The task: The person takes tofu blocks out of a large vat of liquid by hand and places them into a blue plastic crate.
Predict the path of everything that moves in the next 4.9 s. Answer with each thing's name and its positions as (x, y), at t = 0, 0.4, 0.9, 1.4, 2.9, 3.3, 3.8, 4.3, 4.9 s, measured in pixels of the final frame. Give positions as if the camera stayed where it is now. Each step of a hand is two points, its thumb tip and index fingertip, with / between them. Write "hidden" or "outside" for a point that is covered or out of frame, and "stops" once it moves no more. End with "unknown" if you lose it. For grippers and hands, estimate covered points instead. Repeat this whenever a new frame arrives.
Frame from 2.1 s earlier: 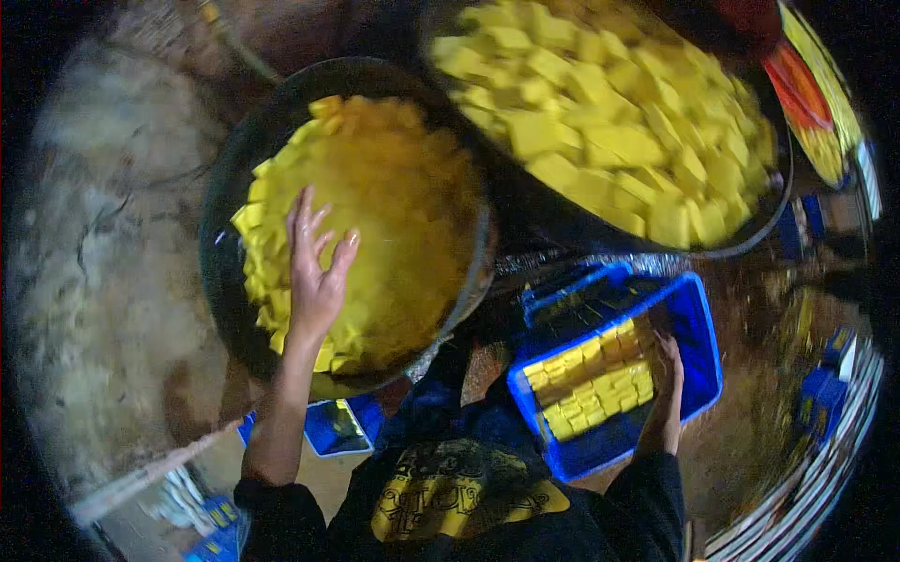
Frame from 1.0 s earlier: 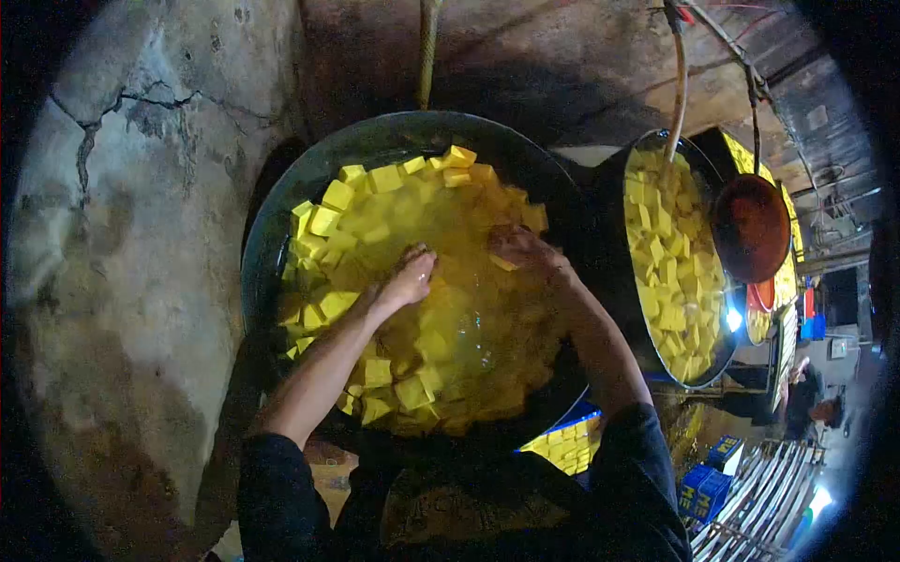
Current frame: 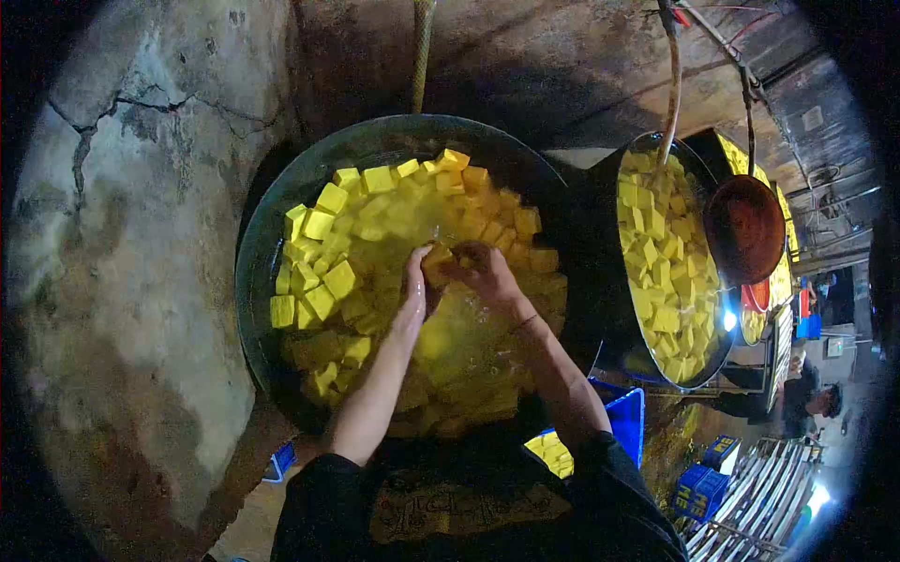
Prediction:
stack of yellow tofu blocks: (439, 264) (411, 265) (322, 230) (357, 248) hidden hidden hidden hidden hidden
left hand: (424, 248)/(436, 253) (389, 246)/(410, 234) (297, 227)/(314, 208) (334, 242)/(352, 226) (598, 379)/(609, 345) (487, 351)/(487, 328) (446, 374)/(444, 372) (428, 295)/(430, 298) (419, 275)/(430, 263)
right hand: (457, 271)/(455, 252) (421, 226)/(428, 213) (394, 221)/(397, 207) (419, 253)/(416, 240) (595, 396)/(599, 402) (620, 400)/(625, 406) (529, 336)/(525, 307) (480, 248)/(482, 230) (473, 229)/(464, 217)

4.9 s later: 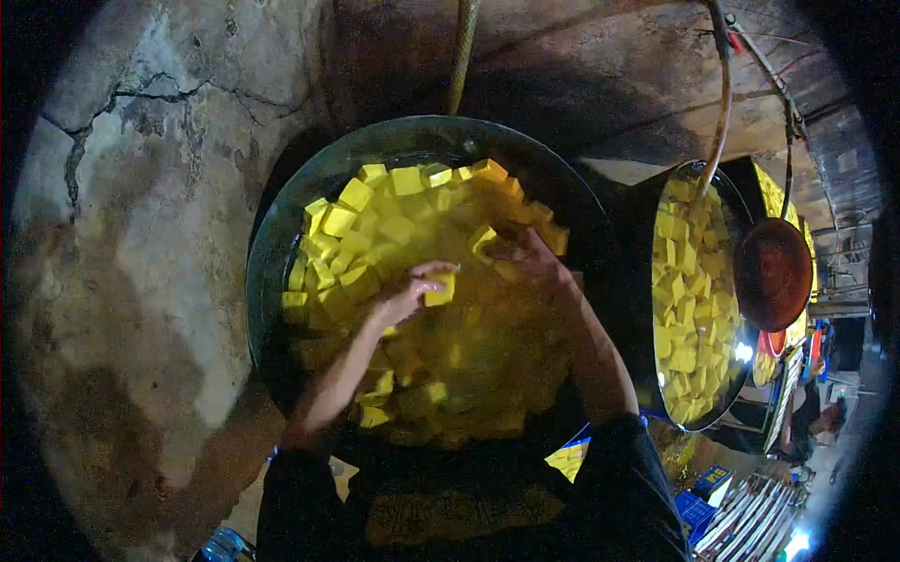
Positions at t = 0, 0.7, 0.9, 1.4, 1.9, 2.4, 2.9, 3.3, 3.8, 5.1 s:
stack of yellow tofu blocks: (439, 288) (418, 272) (340, 247) (302, 250) (301, 267) (430, 292) (593, 367) (644, 496) hidden hidden
left hand: (439, 287)/(452, 274) (392, 264)/(411, 248) (308, 252)/(328, 221) (273, 248)/(287, 223) (273, 262)/(283, 236) (405, 262)/(419, 248) (578, 333)/(598, 331) (654, 472)/(647, 445) (601, 455)/(599, 436) (442, 373)/(451, 362)
right hand: (501, 246)/(493, 229) (417, 244)/(419, 237) (400, 236)/(388, 221) (403, 266)/(403, 245) (367, 297)/(374, 272) (465, 325)/(467, 305) (580, 399)/(637, 333) (649, 507)/(652, 481) (600, 446)/(596, 457) (476, 372)/(476, 355)

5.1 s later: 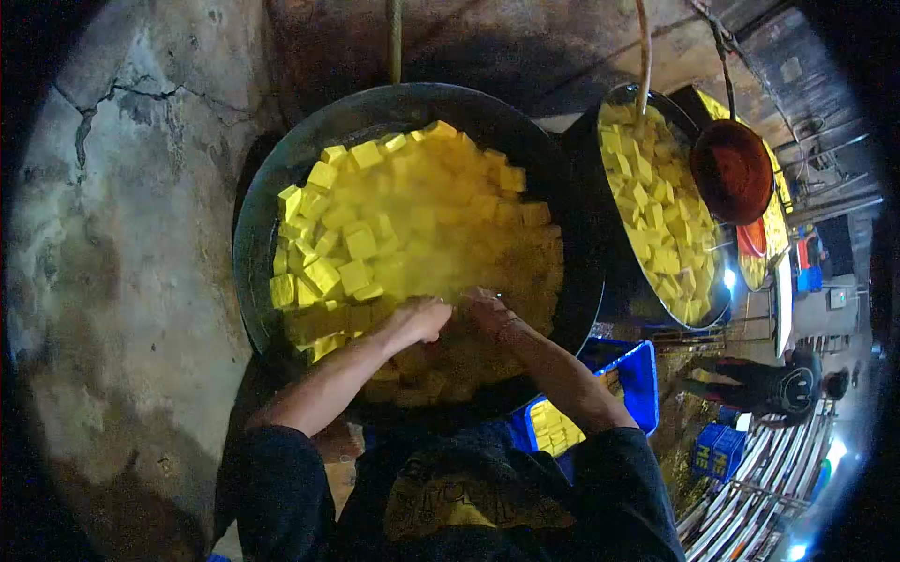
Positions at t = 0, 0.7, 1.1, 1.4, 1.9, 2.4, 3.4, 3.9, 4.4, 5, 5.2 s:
stack of yellow tofu blocks: hidden hidden (425, 223) (447, 219) (395, 201) (317, 210) (476, 239) (659, 413) (529, 413) hidden hidden
left hand: (436, 323)/(443, 313) (410, 254)/(424, 229) (427, 221)/(429, 208) (428, 206)/(442, 200) (368, 194)/(383, 176) (286, 205)/(297, 183) (448, 213)/(471, 202) (660, 355)/(644, 351) (647, 319)/(645, 302) (441, 340)/(438, 334) (445, 332)/(439, 318)
right hand: (469, 318)/(465, 301) (445, 226)/(447, 215) (484, 216)/(468, 199) (449, 225)/(438, 202) (504, 272)/(506, 249) (396, 244)/(401, 230) (482, 243)/(491, 206) (671, 417)/(659, 381) (525, 403)/(527, 404) (537, 325)/(541, 301) (484, 314)/(478, 294)

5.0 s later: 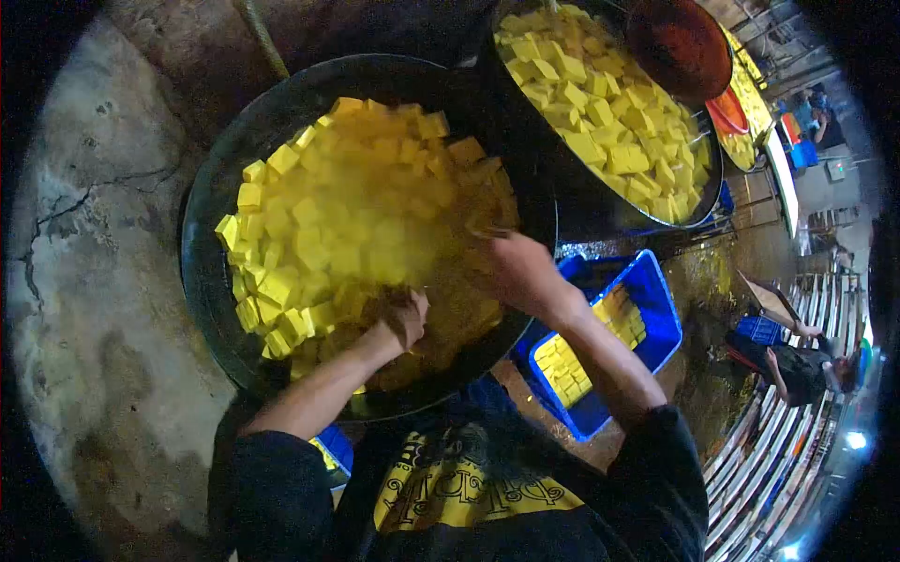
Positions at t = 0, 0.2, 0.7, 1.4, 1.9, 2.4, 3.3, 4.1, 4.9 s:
stack of yellow tofu blocks: hidden hidden hidden (367, 210) (338, 214) (232, 247) (326, 208) (623, 365) hidden
left hand: (413, 312)/(410, 306) (414, 302)/(406, 289) (401, 231)/(400, 217) (349, 209)/(357, 202) (307, 213)/(319, 196) (213, 262)/(215, 233) (302, 201)/(317, 180) (644, 302)/(624, 302) (428, 288)/(429, 263)
right hand: (487, 271)/(484, 243) (442, 273)/(431, 254) (406, 181)/(399, 170) (395, 144)/(371, 144) (323, 194)/(319, 180) (313, 216)/(298, 207) (326, 208)/(326, 188) (629, 364)/(614, 350) (588, 327)/(600, 319)

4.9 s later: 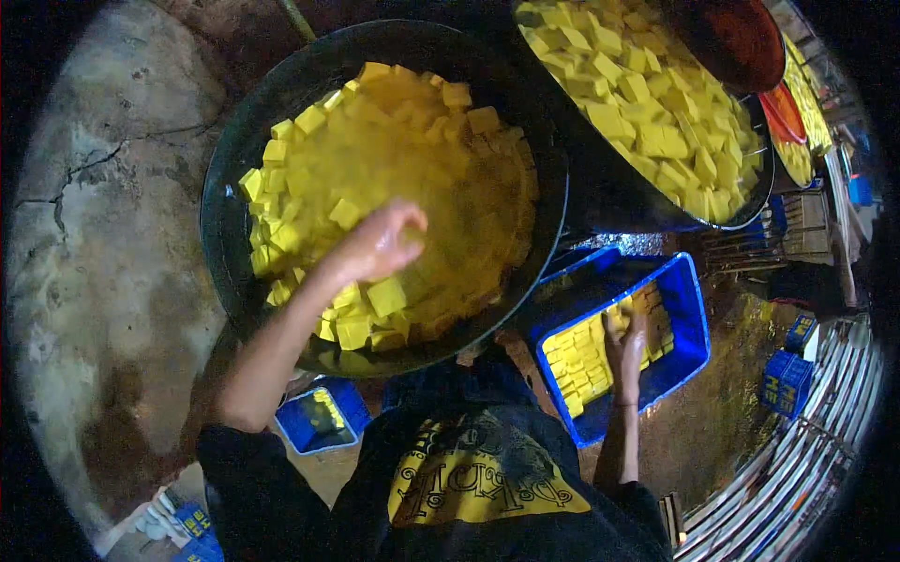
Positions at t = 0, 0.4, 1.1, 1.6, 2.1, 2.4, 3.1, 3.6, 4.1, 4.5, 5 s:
stack of yellow tofu blocks: hidden hidden hidden (352, 192) (362, 175) (338, 159) (290, 189) (346, 164) (535, 199) (613, 347) hidden
left hand: (417, 251)/(422, 227) (398, 291)/(407, 283) (365, 235)/(359, 220) (330, 184)/(351, 181) (348, 162)/(360, 150) (316, 159)/(332, 143) (267, 201)/(277, 174) (328, 157)/(345, 143) (494, 119)/(550, 130) (683, 225)/(672, 202) (480, 131)/(474, 107)
right hand: (599, 324)/(614, 317) (450, 227)/(443, 200) (361, 175)/(368, 160) (386, 151)/(373, 145) (353, 162)/(362, 145) (440, 154)/(453, 142) (361, 208)/(364, 190) (347, 170)/(356, 153) (520, 218)/(524, 143) (624, 337)/(611, 331) (551, 334)/(571, 330)

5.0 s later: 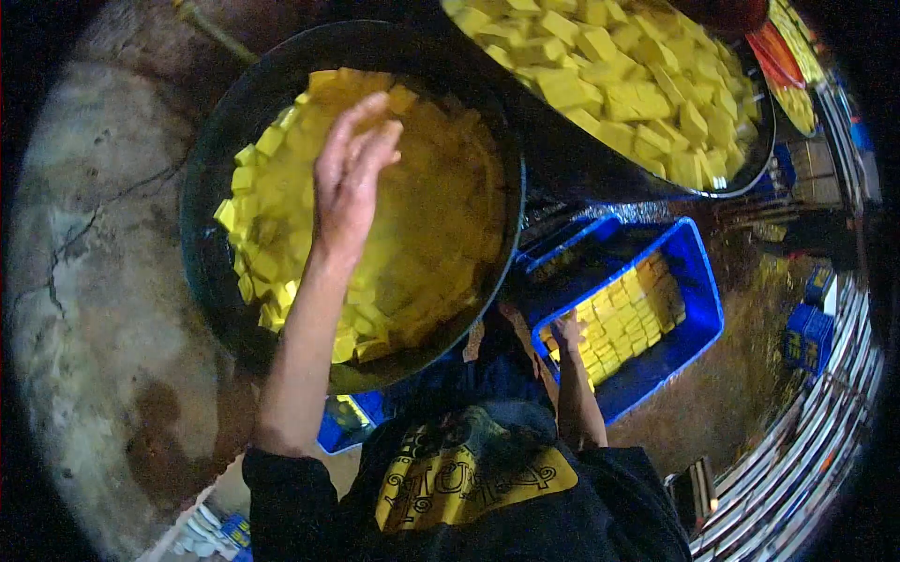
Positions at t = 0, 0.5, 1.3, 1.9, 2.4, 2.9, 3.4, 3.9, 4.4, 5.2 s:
stack of yellow tofu blocks: hidden hidden hidden (311, 189) (309, 190) (244, 209) (268, 213) (298, 192) (645, 325) (588, 367)
left hand: (392, 139)/(388, 110) (414, 270)/(415, 260) (353, 228)/(357, 199) (312, 180)/(330, 172) (289, 187)/(300, 166) (225, 219)/(231, 194) (247, 224)/(253, 197) (297, 178)/(307, 156) (617, 217)/(628, 217) (552, 203)/(539, 155)
right hand: (553, 317)/(575, 309) (445, 243)/(448, 212) (362, 163)/(367, 149) (321, 135)/(313, 136) (307, 176)/(312, 146) (366, 238)/(372, 207) (306, 222)/(316, 211) (264, 216)/(276, 172) (636, 369)/(625, 263) (579, 356)/(599, 354)

